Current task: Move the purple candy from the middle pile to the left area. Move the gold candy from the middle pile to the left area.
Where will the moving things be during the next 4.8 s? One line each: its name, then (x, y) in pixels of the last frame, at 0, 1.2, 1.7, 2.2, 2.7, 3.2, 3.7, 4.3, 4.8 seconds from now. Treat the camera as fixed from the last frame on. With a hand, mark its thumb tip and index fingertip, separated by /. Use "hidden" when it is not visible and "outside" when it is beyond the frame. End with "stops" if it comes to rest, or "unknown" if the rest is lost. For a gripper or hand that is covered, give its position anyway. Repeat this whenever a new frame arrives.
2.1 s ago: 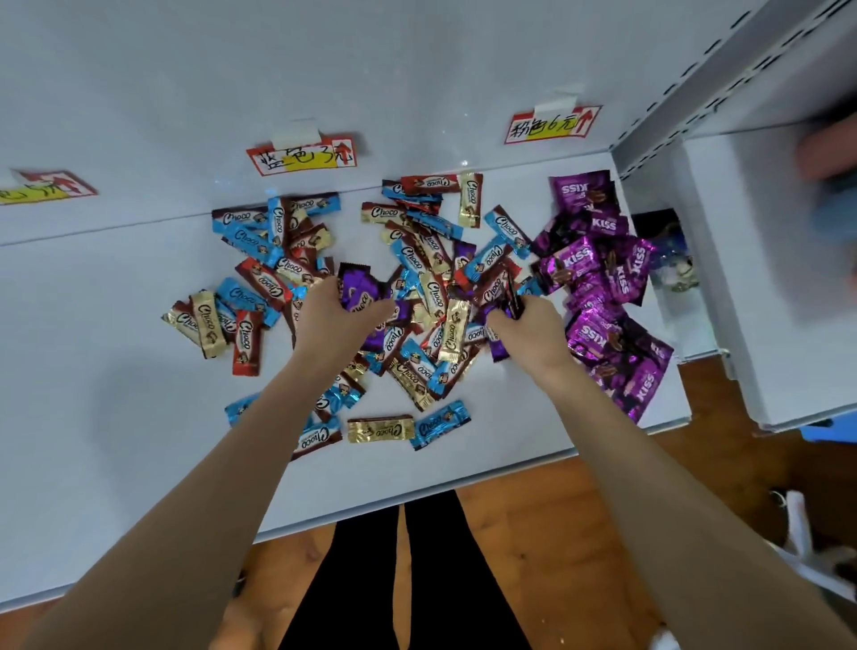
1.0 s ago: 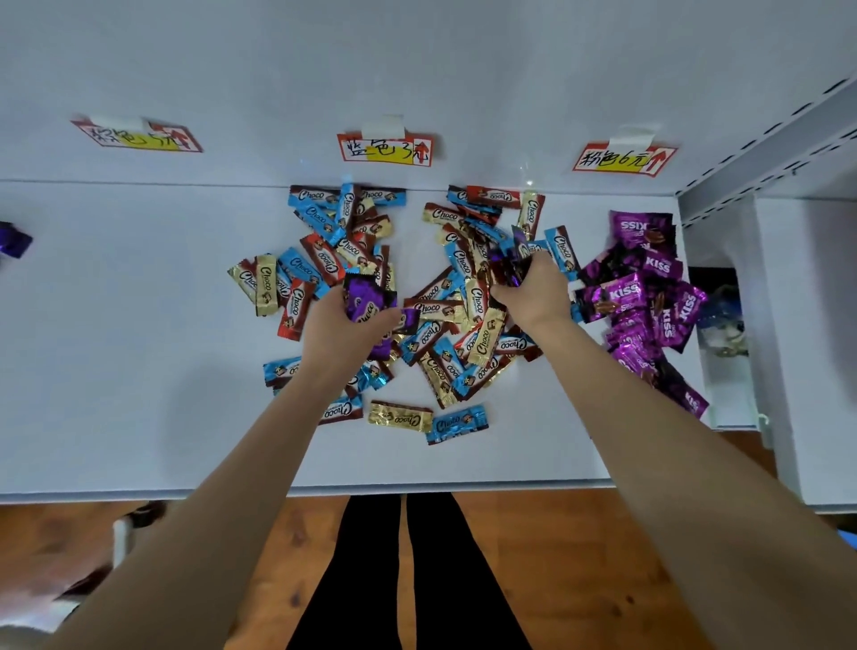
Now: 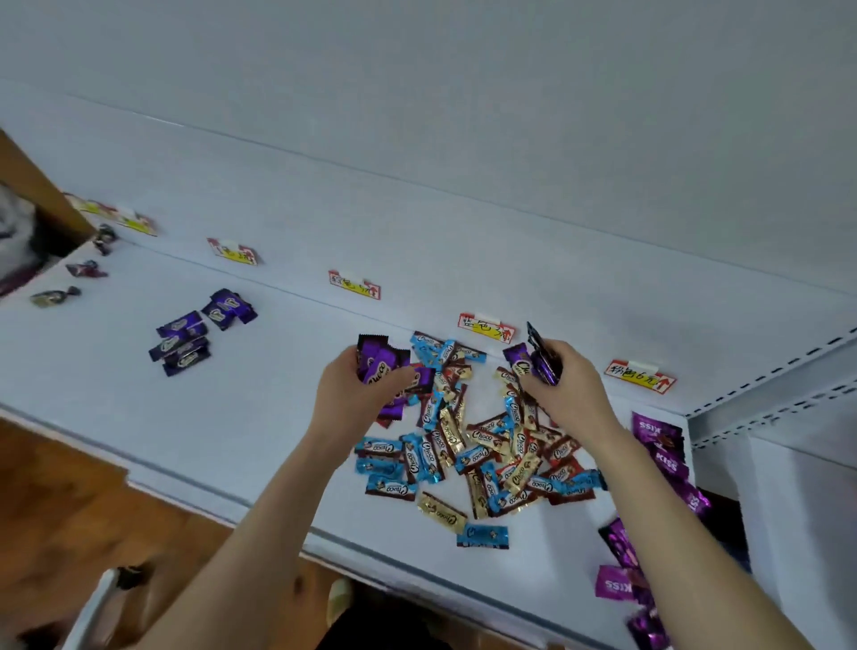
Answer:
bunch of purple candies: (384, 367) outside (67, 344) (172, 371) (174, 362) (155, 367) stops
bunch of purple candies: (534, 358) (83, 334) (184, 277) (214, 319) (224, 322) (220, 335) stops
left hand: (410, 369)/(393, 370) outside (65, 332)/(42, 334) (158, 366)/(146, 359) (156, 363)/(157, 338) (164, 339)/(181, 321) (273, 450)/(287, 418) (411, 441)/(417, 412) (419, 414)/(418, 392)
right hand: (519, 374)/(528, 342) (61, 357)/(67, 324) (160, 288)/(175, 267) (188, 325)/(213, 305) (201, 320)/(228, 306) (311, 378)/(335, 369) (493, 593)/(522, 572) (601, 555)/(616, 538) (581, 462)/(589, 452)

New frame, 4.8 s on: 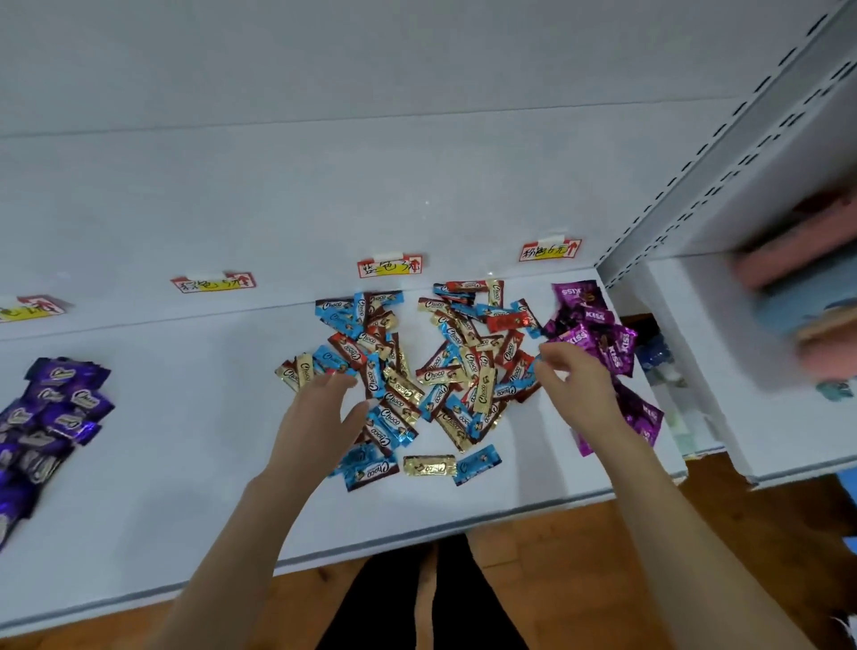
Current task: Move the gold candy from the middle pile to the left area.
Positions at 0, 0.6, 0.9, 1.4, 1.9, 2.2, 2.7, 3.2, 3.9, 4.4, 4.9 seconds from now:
bunch of gold candies: hidden hidden hidden (400, 379) (410, 372) (391, 374) (413, 359) (396, 371) (430, 453) (444, 417) (442, 425)
bunch of gold candies: hidden hidden hidden hidden (486, 353) (474, 324) (498, 337) (482, 347) (505, 326) (498, 369) (459, 351)
left hand: (365, 395)/(353, 371) (386, 438)/(377, 431) (400, 408)/(392, 402) (417, 377)/(390, 388) (407, 381)/(404, 384) (393, 379)/(392, 382) (420, 362)/(404, 368) (403, 379)/(395, 380) (433, 458)/(418, 443) (456, 422)/(430, 425) (442, 434)/(432, 432)
right hand: (537, 360)/(539, 345) (481, 365)/(479, 356) (435, 370)/(435, 356) (468, 369)/(469, 367) (487, 351)/(490, 348) (454, 331)/(474, 324) (483, 345)/(488, 348) (468, 350)/(477, 348) (482, 332)/(480, 335) (475, 380)/(501, 379) (452, 361)/(461, 357)

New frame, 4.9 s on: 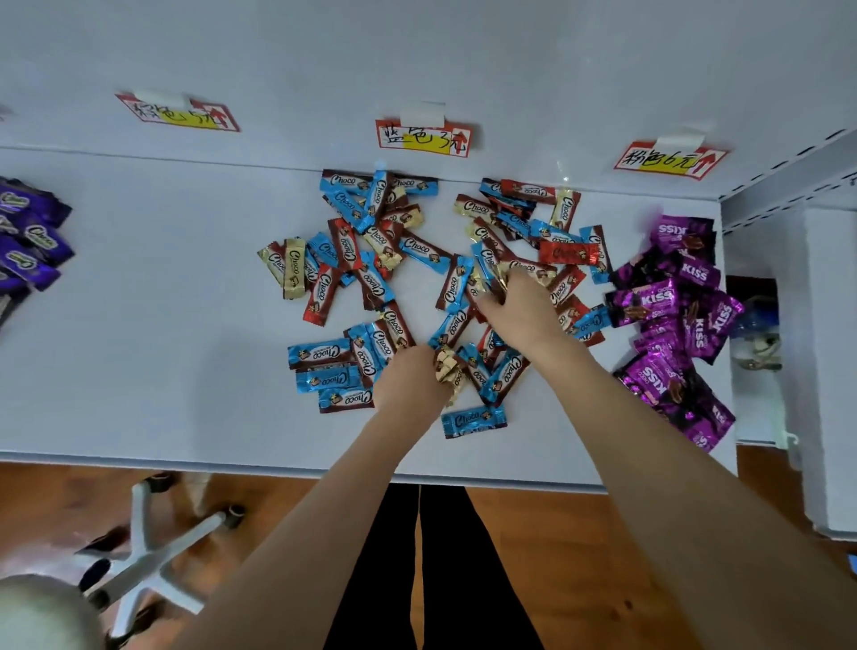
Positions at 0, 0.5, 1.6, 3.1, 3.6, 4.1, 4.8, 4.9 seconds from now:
bunch of gold candies: (447, 366) (374, 285) (347, 256) (284, 258) (282, 287) (296, 266) outside outside
bunch of gold candies: (493, 279) (509, 273) (520, 244) (455, 225) (418, 207) (487, 216) (39, 178) outside
left hand: (444, 375)/(432, 371) (382, 297)/(383, 313) (364, 272)/(359, 278) (291, 270)/(280, 276) (288, 293)/(283, 289) (305, 280)/(293, 281) outside outside
right hand: (479, 290)/(493, 287) (492, 299)/(497, 304) (497, 245)/(511, 250) (443, 239)/(446, 242) (403, 227)/(421, 196) (459, 227)/(472, 207) (33, 220)/(29, 195) outside

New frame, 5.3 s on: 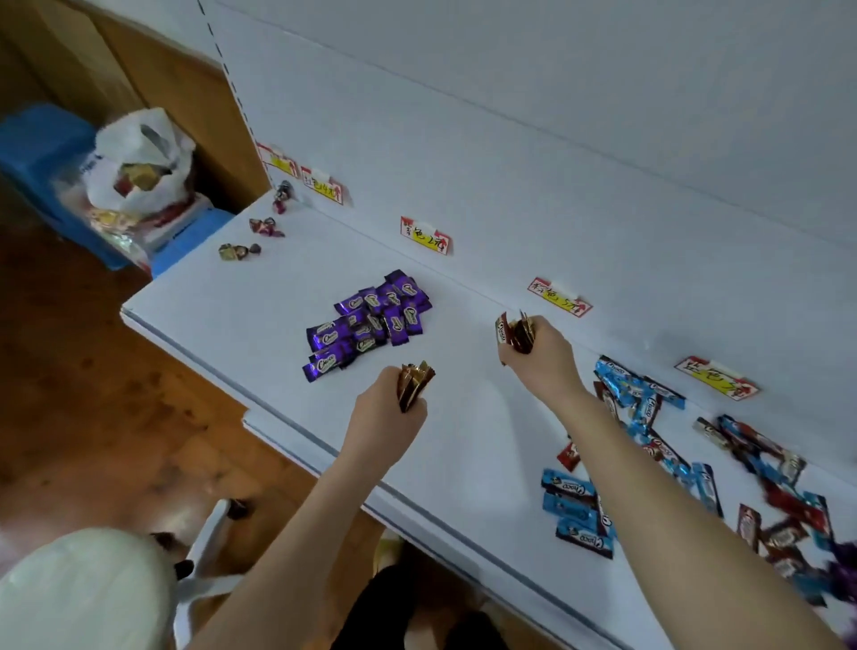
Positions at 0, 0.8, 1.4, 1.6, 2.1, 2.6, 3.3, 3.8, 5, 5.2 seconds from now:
bunch of gold candies: (414, 383) (483, 402) (495, 410) stops
bunch of gold candies: (516, 332) (515, 345) (510, 354) stops
small bunch of gold candies: hidden hidden hidden hidden hidden hidden hidden (806, 465) outside outside
left hand: (414, 391)/(406, 386) (486, 407)/(475, 385) (490, 393)/(488, 377) (495, 386)/(495, 369) (614, 481)/(610, 451) (707, 572)/(683, 535) (661, 499)/(642, 497) (655, 513)/(626, 498) (711, 439)/(701, 415) (709, 441)/(701, 420)
right hand: (503, 341)/(511, 336) (507, 352)/(523, 342) (554, 355)/(556, 347) (643, 412)/(647, 405) (833, 599)/(831, 584) outside outside/(847, 557) (817, 466)/(805, 473) (851, 565)/outside (855, 534)/outside

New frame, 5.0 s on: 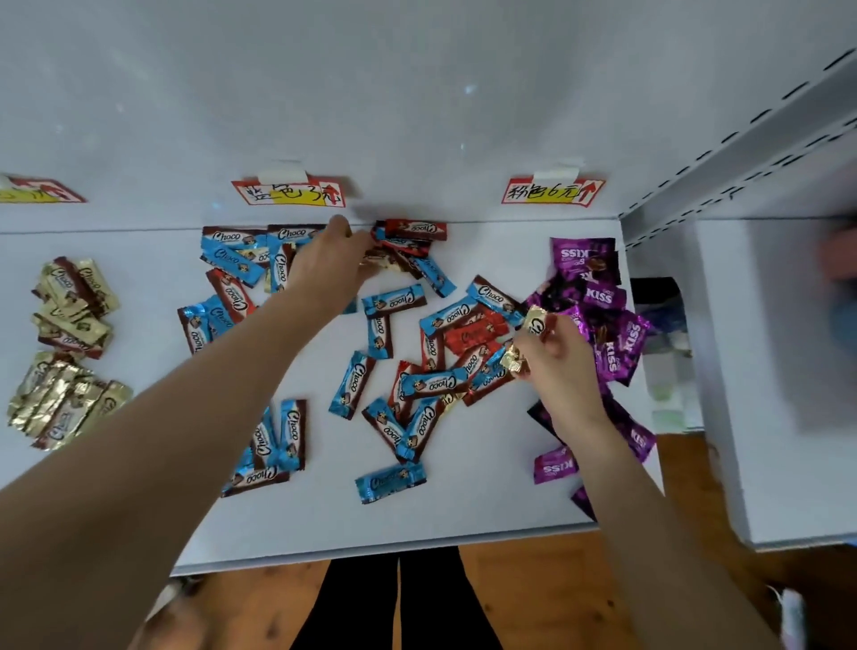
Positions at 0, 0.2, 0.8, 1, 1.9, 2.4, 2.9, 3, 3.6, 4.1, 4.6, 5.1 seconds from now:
small bunch of gold candies: hidden hidden (311, 312) (267, 294) (236, 313) (236, 343) (358, 373) (394, 386) (367, 385) (380, 375) (344, 387) (226, 440)
small bunch of gold candies: (526, 338) (524, 311) (474, 273) (466, 292) (351, 263) (302, 268) (493, 367) (503, 393) (436, 404) (491, 403) (460, 402) (414, 318)
left hand: (375, 263)/(364, 234) (374, 266)/(364, 242) (317, 323)/(306, 313) (273, 305)/(266, 308) (260, 326)/(252, 328) (242, 358)/(244, 360) (365, 390)/(361, 389) (398, 399)/(391, 391) (379, 387)/(345, 403) (383, 377)/(372, 367) (348, 388)/(336, 386) (259, 435)/(230, 432)
right hand: (511, 333)/(519, 332) (515, 294)/(519, 298) (464, 275)/(467, 282) (450, 290)/(452, 301) (326, 262)/(338, 269) (289, 284)/(304, 280) (479, 365)/(468, 357) (489, 385)/(484, 384) (434, 390)/(456, 407) (480, 399)/(486, 392) (454, 391)/(455, 398) (391, 318)/(398, 323)

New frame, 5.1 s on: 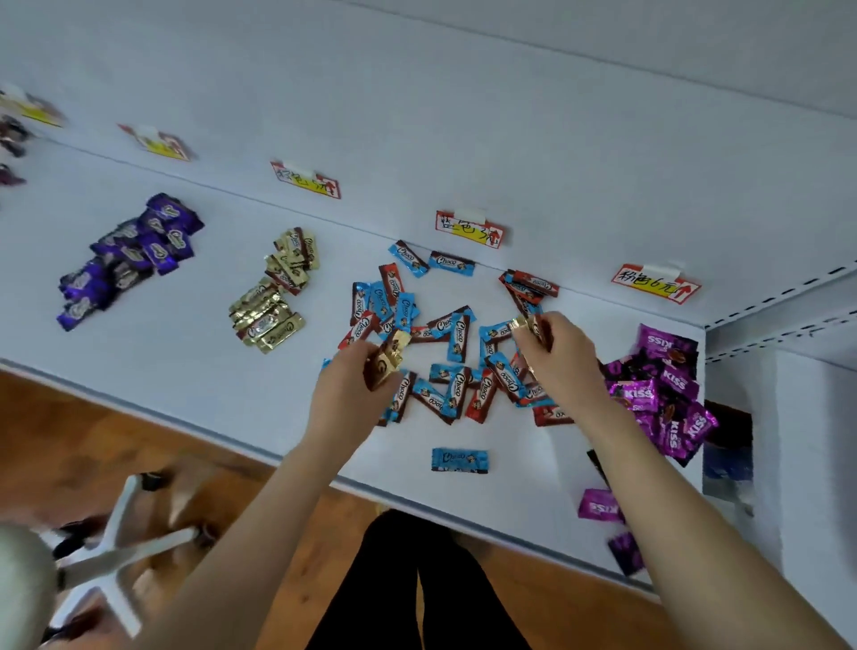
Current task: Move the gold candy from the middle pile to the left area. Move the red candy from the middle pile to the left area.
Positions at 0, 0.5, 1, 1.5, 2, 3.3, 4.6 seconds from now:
small bunch of gold candies: (388, 357) (185, 357) (121, 335) (222, 339) (227, 354) stops
small bunch of gold candies: (529, 330) (330, 230) (227, 244) (267, 273) (260, 285) stops
red Choco candy bar: (359, 330) (359, 330) (359, 330) (359, 330) (359, 330) (359, 330) (390, 357)
left hand: (401, 367)/(385, 358) (218, 355)/(193, 353) (139, 343)/(130, 337) (227, 340)/(220, 334) (190, 325)/(198, 313) (375, 417)/(372, 396) (389, 369)/(382, 354)
right hand: (516, 321)/(518, 328) (308, 228)/(320, 234) (208, 252)/(225, 247) (256, 271)/(266, 264) (296, 268)/(310, 256) (559, 419)/(564, 409) (477, 404)/(485, 409)

